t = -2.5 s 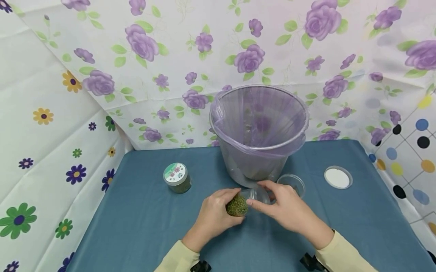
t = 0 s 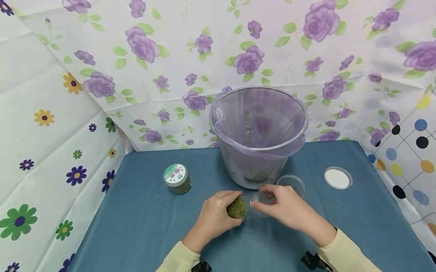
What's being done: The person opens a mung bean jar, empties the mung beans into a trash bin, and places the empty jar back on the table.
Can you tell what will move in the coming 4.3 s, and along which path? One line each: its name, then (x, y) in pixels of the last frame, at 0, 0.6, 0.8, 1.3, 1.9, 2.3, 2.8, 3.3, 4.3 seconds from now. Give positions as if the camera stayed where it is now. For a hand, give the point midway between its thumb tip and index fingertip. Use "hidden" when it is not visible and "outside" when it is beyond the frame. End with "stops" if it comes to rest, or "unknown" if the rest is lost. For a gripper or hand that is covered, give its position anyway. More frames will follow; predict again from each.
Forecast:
clear plastic mung bean jar: (241, 206) (242, 204) (242, 204) (240, 204) (238, 203) (237, 203) (239, 203) (238, 203) (222, 187)
small clear jar lid: (259, 202) (264, 201) (271, 195) (308, 172) (317, 180) stops
left hand: (241, 204) (239, 203) (239, 203) (236, 202) (235, 202) (234, 202) (235, 202) (234, 201) (220, 187)
right hand: (251, 196) (256, 200) (262, 194) (300, 169) (310, 176) (309, 177) (307, 176) (306, 176) (316, 138)

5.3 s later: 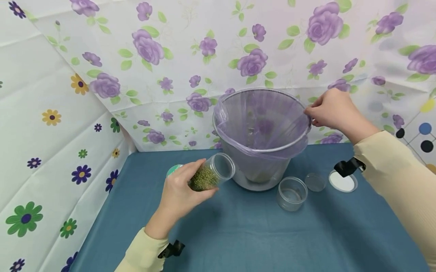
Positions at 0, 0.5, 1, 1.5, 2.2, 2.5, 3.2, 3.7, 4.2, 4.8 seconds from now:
clear plastic mung bean jar: (212, 173) (201, 138) (200, 109) (210, 113) (214, 117) stops
left hand: (209, 173) (198, 141) (196, 112) (205, 114) stops

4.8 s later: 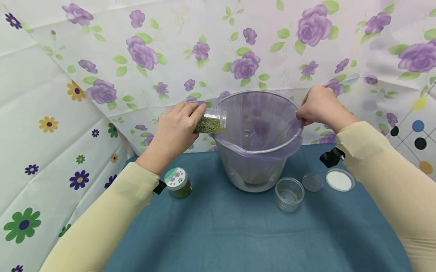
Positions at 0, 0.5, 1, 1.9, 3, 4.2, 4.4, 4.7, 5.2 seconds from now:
clear plastic mung bean jar: (208, 120) (208, 120) (209, 121) (210, 119) (212, 115) (215, 115) stops
left hand: (200, 118) (200, 118) (200, 118) (202, 116) (203, 112) (204, 108) stops

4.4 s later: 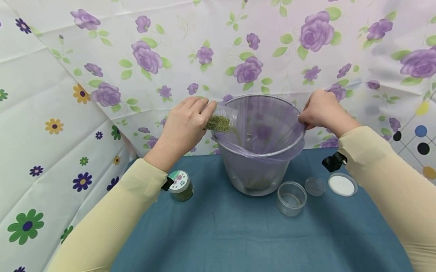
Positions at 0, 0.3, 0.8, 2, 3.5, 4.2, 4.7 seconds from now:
left hand: (208, 111) (209, 111) (210, 109) (211, 106) (212, 104) stops

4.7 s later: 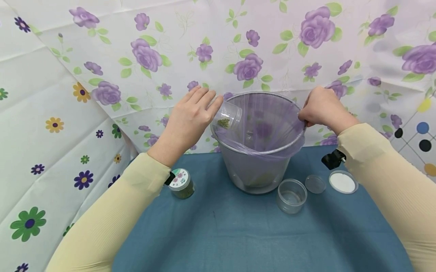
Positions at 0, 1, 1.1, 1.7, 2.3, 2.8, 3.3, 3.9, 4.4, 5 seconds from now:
clear plastic mung bean jar: (225, 114) (229, 116) (229, 115) (230, 115) (210, 117) (211, 155) (244, 190) (257, 200) (260, 199) (260, 198)
left hand: (213, 101) (219, 102) (219, 102) (218, 102) (206, 123) (214, 157) (243, 188) (257, 199) (257, 200) (249, 196)
right hand: (299, 119) (300, 119) (300, 119) (300, 118) (300, 119) (299, 118) (299, 119) (297, 119) (295, 118) (310, 120)

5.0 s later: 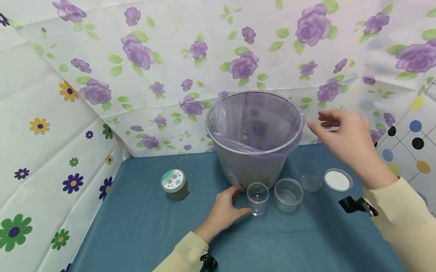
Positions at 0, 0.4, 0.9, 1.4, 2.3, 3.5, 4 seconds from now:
filled jar with floral label lid: (175, 184) (175, 184) (175, 184) (175, 184) (177, 185) (228, 200) (238, 204)
left hand: (245, 197) (219, 185) (194, 187) (175, 183) (177, 183) (228, 197) (236, 201)
right hand: (308, 119) (305, 152) (302, 183) (304, 198) (301, 204) (252, 193) (237, 197)

